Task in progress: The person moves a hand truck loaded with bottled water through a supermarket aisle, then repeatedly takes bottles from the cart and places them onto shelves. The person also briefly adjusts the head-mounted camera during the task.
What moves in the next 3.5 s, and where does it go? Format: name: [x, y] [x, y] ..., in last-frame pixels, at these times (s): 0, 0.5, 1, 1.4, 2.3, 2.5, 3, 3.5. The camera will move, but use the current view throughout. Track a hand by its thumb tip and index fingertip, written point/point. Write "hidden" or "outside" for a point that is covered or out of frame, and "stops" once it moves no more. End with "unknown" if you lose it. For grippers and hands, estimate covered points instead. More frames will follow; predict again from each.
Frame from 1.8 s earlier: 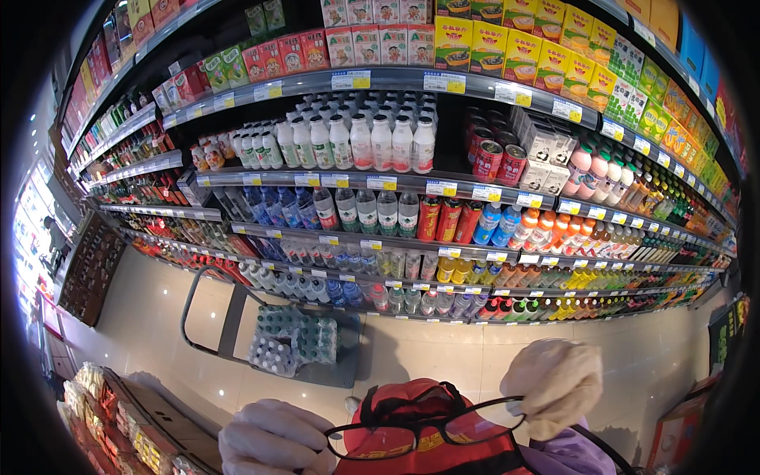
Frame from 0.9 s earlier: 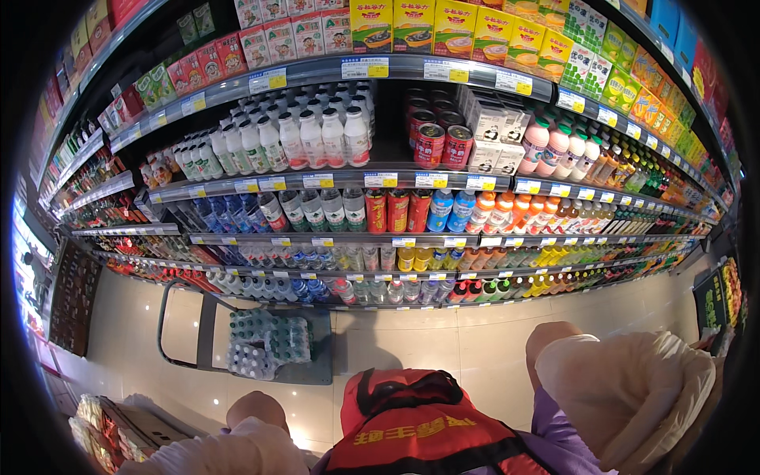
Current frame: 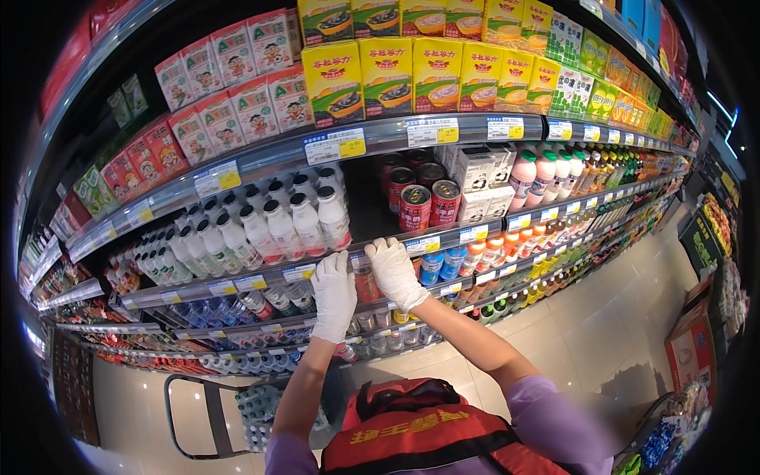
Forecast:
red cartoon-face milk can: hidden hidden hidden hidden hidden [363, 186] [376, 217] [375, 217]
left hand: [352, 275]/[345, 252] [342, 277]/[347, 264] [346, 280]/[351, 265] [348, 281]/[349, 263] [321, 359]/[319, 341] [318, 360]/[318, 343] [334, 360]/[335, 344] [337, 361]/[339, 347]
right hand: [376, 260]/[372, 249] [373, 247]/[376, 244] [377, 242]/[370, 233] [380, 265]/[377, 254] [375, 151]/[372, 140] [369, 166]/[363, 156] [371, 211]/[360, 203] unknown

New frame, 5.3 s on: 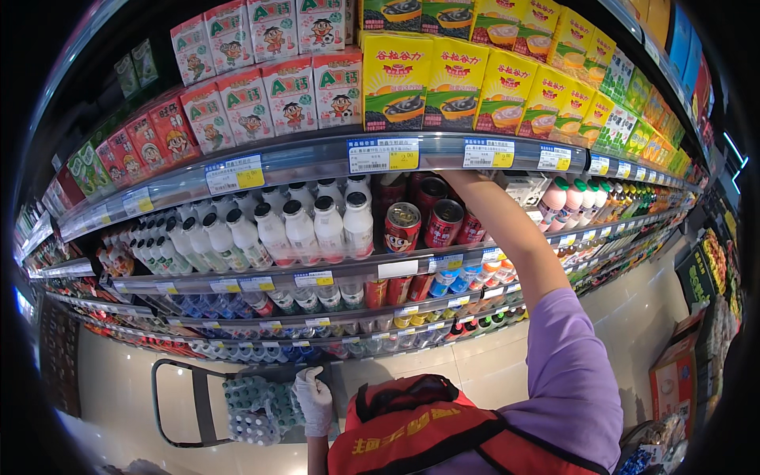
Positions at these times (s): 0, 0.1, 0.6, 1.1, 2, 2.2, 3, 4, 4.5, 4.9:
left hand: [318, 384]/[320, 370] [320, 387]/[321, 373] [320, 398]/[322, 384] [318, 400]/[322, 387] [318, 386]/[322, 374] [319, 385]/[324, 373] [329, 403]/[332, 391] [381, 437]/[378, 426] [367, 451]/[364, 443] outside
right hand: [395, 150]/[401, 138] [394, 156]/[399, 143] [382, 222]/[399, 184] [455, 225]/[443, 206] [430, 227]/[434, 200] [435, 228]/[438, 206] [436, 229]/[445, 203] [469, 220]/[449, 196] [415, 330]/[403, 321] [394, 431]/[391, 425]

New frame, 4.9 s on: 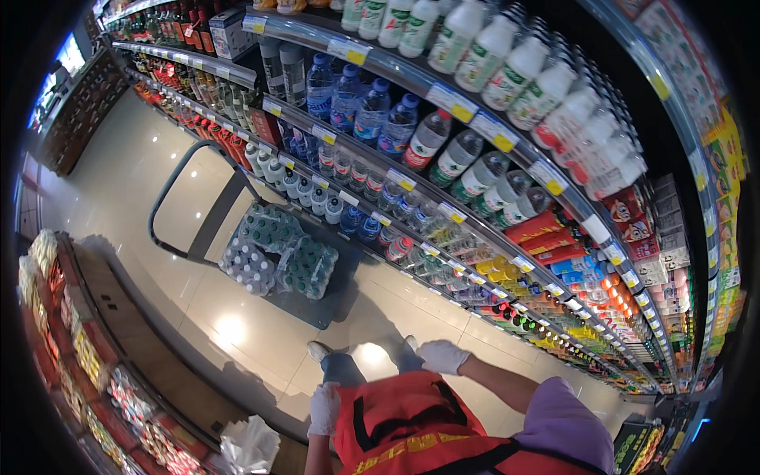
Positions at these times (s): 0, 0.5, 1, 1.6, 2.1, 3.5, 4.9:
left hand: [334, 391]/[336, 385] [315, 387]/[316, 384] [340, 397]/[343, 395] [361, 385]/[362, 383] [324, 376]/[325, 373] [336, 377]/[337, 376] [309, 347]/[312, 348]
right hand: [424, 365]/[422, 358] [363, 377]/[365, 373] [381, 394]/[380, 388] [400, 373]/[400, 366] [362, 368]/[361, 359] [376, 365]/[375, 359] [320, 263]/[323, 254]

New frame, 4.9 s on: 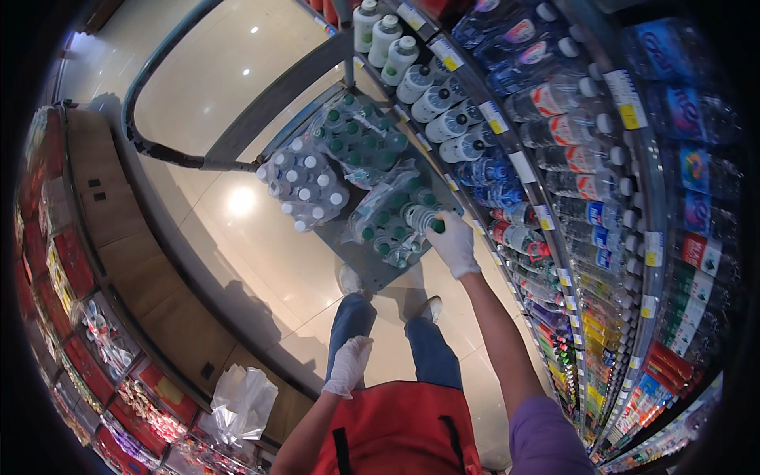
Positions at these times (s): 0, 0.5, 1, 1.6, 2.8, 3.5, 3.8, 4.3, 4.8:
green-capped water bottle: [422, 218] [450, 312] [499, 335] [513, 340] [496, 329] [498, 332] [496, 333] [491, 341] [486, 347]
left hand: [371, 343]/[371, 340] [387, 284]/[401, 280] [455, 362]/[452, 331] [474, 356]/[468, 340] [450, 344]/[444, 332] [463, 369]/[457, 341] [454, 373]/[449, 338] [441, 372]/[438, 339] [444, 371]/[440, 344]
right hand: [430, 230]/[438, 217] [513, 303]/[507, 315] [552, 307]/[540, 309] [562, 311]/[550, 308] [546, 297]/[535, 303] [546, 299]/[534, 301] [545, 301]/[531, 304] [543, 318]/[534, 325] [538, 321]/[525, 327]

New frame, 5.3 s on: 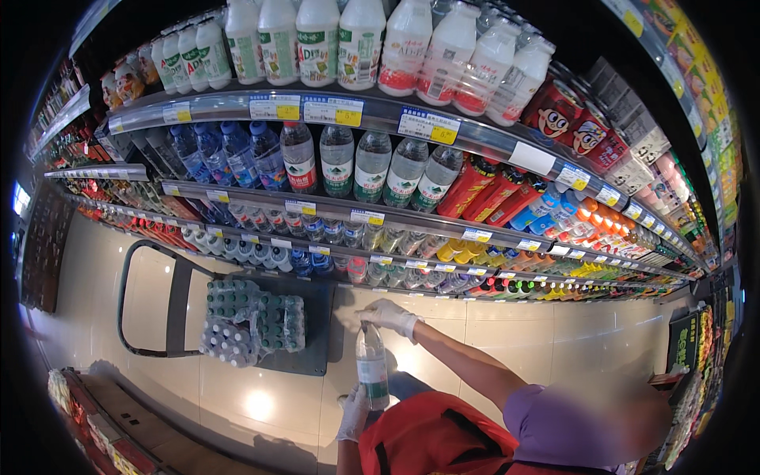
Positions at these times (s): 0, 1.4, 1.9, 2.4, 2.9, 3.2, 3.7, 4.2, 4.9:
green-capped water bottle: [372, 362] [368, 385] [321, 346] [279, 310] [290, 319] hidden hidden hidden hidden
pair of green-capped water bottles: [354, 164] [354, 164] [354, 164] [354, 164] [354, 164] [354, 164] [354, 164] [368, 177] [365, 181]
left hand: [366, 387]/[371, 382] [388, 396]/[363, 373] [352, 382]/[335, 372] [332, 410]/[330, 404] [305, 419]/[305, 415] [303, 403]/[303, 398] [323, 237]/[321, 210] [365, 164]/[353, 134] [383, 176]/[376, 147]
right hand: [353, 318]/[355, 317] [363, 390]/[361, 378] [321, 340]/[325, 331] [277, 312]/[282, 304] [287, 321]/[291, 312] [286, 331]/[286, 323] [425, 241]/[426, 223] [405, 186]/[422, 159] [386, 182]/[391, 148]

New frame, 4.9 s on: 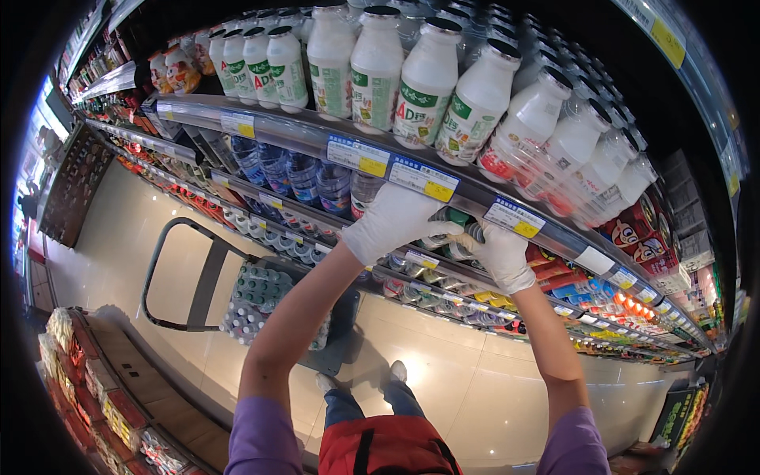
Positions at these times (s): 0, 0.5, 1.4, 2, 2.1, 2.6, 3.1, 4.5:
pair of green-capped water bottles: [430, 232] [441, 259] [385, 339] [389, 326] stops
green-capped water bottle: [467, 241] [487, 281] [411, 344] [416, 331] [416, 331] [414, 329] [407, 330] [407, 330]
left hand: [450, 233]/[448, 199] [452, 292]/[462, 257] [397, 347]/[398, 343] [403, 333]/[402, 328] [405, 336]/[404, 329] [396, 343]/[398, 333] [395, 355]/[393, 348] [338, 397]/[339, 395]
right hand: [451, 238]/[463, 204] [464, 288]/[473, 257] [401, 354]/[408, 345] [410, 339]/[414, 330] [409, 339]/[413, 330] [405, 339]/[409, 320] [429, 338]/[429, 327] [331, 326]/[329, 321]

